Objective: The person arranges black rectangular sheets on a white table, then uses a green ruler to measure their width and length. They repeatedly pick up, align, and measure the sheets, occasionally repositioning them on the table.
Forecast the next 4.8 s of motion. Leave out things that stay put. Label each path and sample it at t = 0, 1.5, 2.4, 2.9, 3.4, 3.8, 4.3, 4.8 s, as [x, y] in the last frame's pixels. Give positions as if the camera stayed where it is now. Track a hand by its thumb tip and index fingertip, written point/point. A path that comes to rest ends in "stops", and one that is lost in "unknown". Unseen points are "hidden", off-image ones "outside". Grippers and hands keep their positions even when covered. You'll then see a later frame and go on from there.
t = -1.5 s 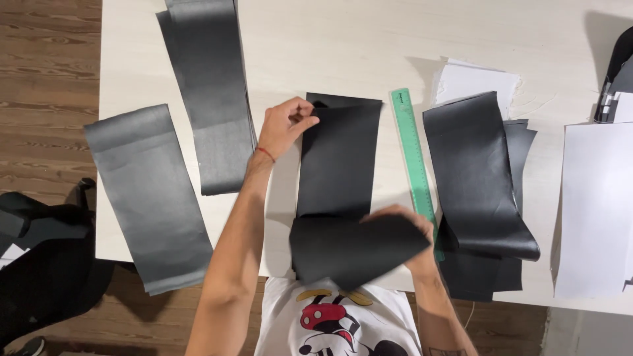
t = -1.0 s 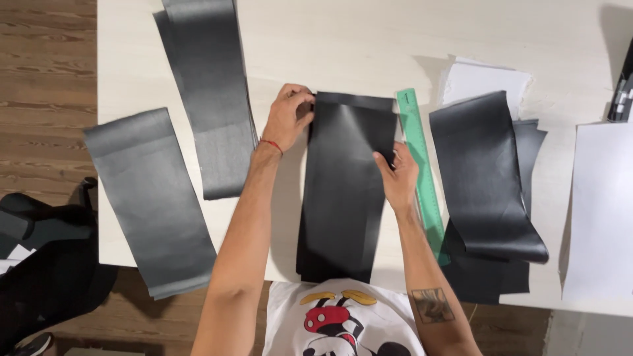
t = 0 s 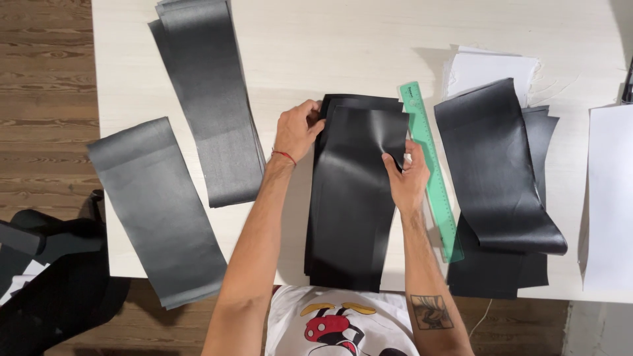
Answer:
wide black sheet: [356, 196] [352, 188] [344, 185] [344, 185] hidden hidden hidden hidden
wide black sheet: [494, 168] [494, 168] [488, 166] [568, 175] [349, 178] [344, 179] stops
left hand: [326, 122]/[320, 113] [319, 120]/[315, 110] [330, 138]/[321, 114] [488, 285]/[471, 241] [333, 261]/[316, 226] [319, 264]/[305, 231] [320, 200]/[305, 168] [318, 200]/[305, 167]
right hand: [391, 153]/[399, 145] [388, 143]/[397, 126] [485, 171]/[531, 155] [584, 214]/[626, 181] [373, 158]/[390, 124] [376, 155]/[386, 135] [373, 172]/[383, 149] [401, 169]/[416, 140]

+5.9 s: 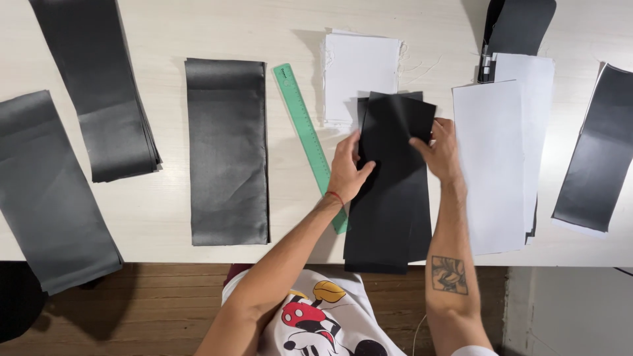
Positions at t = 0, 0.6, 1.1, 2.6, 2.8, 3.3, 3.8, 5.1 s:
wide black sheet: [388, 183] [414, 201] [247, 156] [226, 149] [228, 150] [227, 148] [224, 147] [220, 143]
narrow black strip: [99, 84] [99, 84] [99, 84] [99, 84] [99, 84] [99, 84] [99, 84] [120, 73]
left hand: [374, 164]/[360, 130] [405, 195]/[407, 174] [231, 190]/[203, 153] [216, 254]/[227, 201] [210, 250]/[224, 202] [220, 217]/[212, 179] [224, 195]/[211, 163] [104, 85]/[79, 72]
right hand: [410, 138]/[424, 126] [456, 174]/[462, 171] [269, 130]/[299, 102] [260, 147]/[263, 116] [258, 150]/[264, 119] [253, 148]/[267, 119] [247, 145]/[262, 115] [253, 150]/[268, 120]

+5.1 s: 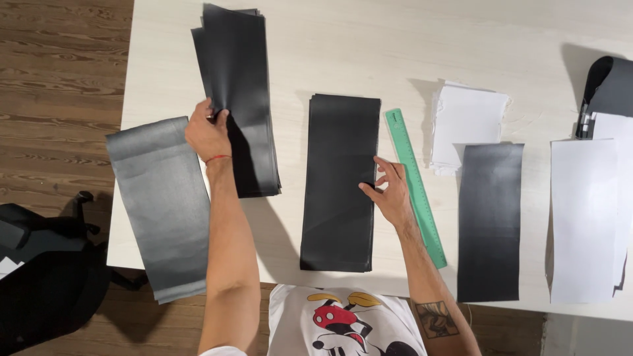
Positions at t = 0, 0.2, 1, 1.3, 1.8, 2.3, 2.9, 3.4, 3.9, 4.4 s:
wide black sheet: [490, 222] [490, 222] [490, 222] [490, 222] [490, 222] [490, 222] [490, 222] [490, 222] [489, 229] [447, 184]
narrow black strip: [242, 104] [236, 102] [338, 181] [337, 182] [293, 164] [242, 109] stops
left hand: [225, 113]/[210, 101] [214, 110]/[211, 108] [311, 203]/[304, 184] [310, 202]/[304, 184] [267, 171]/[258, 153] [227, 106]/[205, 90] [233, 78]/[205, 51] [281, 179]/[259, 134] [308, 163]/[283, 133] [404, 266]/[401, 246]
right hand: [362, 184]/[377, 158] [362, 182]/[377, 156] [356, 195]/[362, 175] [355, 195]/[360, 175] [315, 213]/[336, 165] [269, 169]/[282, 130] [249, 73]/[268, 46] [389, 150]/[394, 133] [486, 227]/[513, 229] [444, 191]/[473, 161]

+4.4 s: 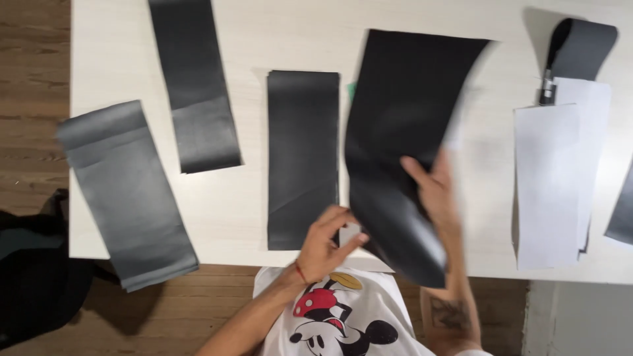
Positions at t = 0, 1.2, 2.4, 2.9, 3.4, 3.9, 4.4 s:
wide black sheet: [405, 153] [305, 157] [297, 165] hidden hidden hidden hidden
wide glossy black sheet: [129, 195] [129, 195] [173, 220] [310, 163] [317, 156] [316, 158] [357, 156]
left hand: [363, 237]/[359, 217] [239, 215]/[228, 201] [184, 287]/[170, 260] [272, 234]/[269, 225] [288, 248]/[274, 213] [288, 252]/[279, 220] [289, 250]/[279, 226]
right hand: [402, 160]/[431, 128] [330, 147]/[346, 127] [166, 212]/[178, 178] [326, 141]/[357, 110] [337, 150]/[354, 118] [333, 149]/[353, 118] [367, 153]/[388, 117]

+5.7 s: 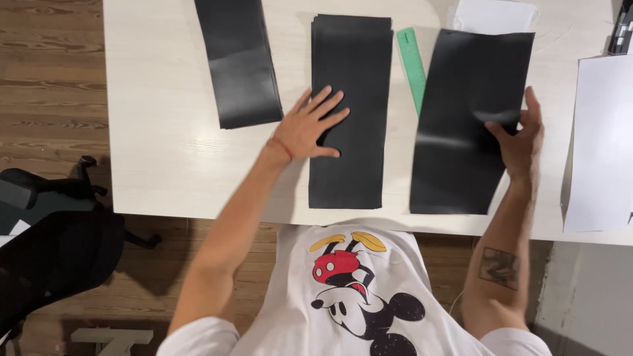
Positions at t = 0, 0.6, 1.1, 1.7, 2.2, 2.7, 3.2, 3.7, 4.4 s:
wide black sheet: [349, 112] [349, 114] [351, 120] [351, 122] [348, 125] [350, 125] [322, 223] [338, 130] [347, 123]
right hand: [490, 123]/[532, 89] [361, 206]/[360, 185] [366, 203]/[364, 203] [366, 214]/[371, 206] [371, 218]/[373, 193] [372, 217]/[374, 194] [376, 229]/[389, 213] [386, 190]/[395, 193] [373, 215]/[377, 183]

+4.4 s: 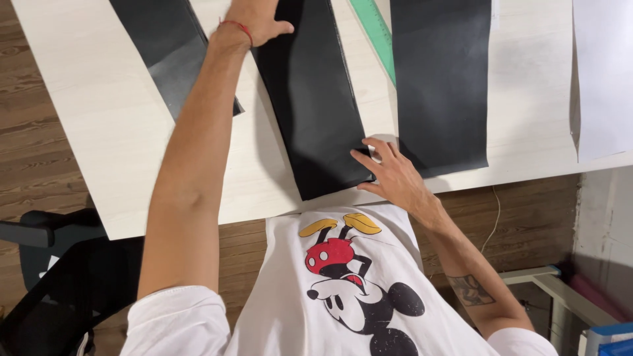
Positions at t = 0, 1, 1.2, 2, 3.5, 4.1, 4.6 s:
stack of wide black sheets: [309, 94] [309, 94] [309, 94] [310, 97] [370, 25] [405, 35] outside
right hand: [359, 186]/[354, 152] [362, 171]/[351, 170] [359, 163]/[350, 169] [360, 187]/[350, 178] [367, 33]/[368, 17] [395, 59]/[372, 28] outside

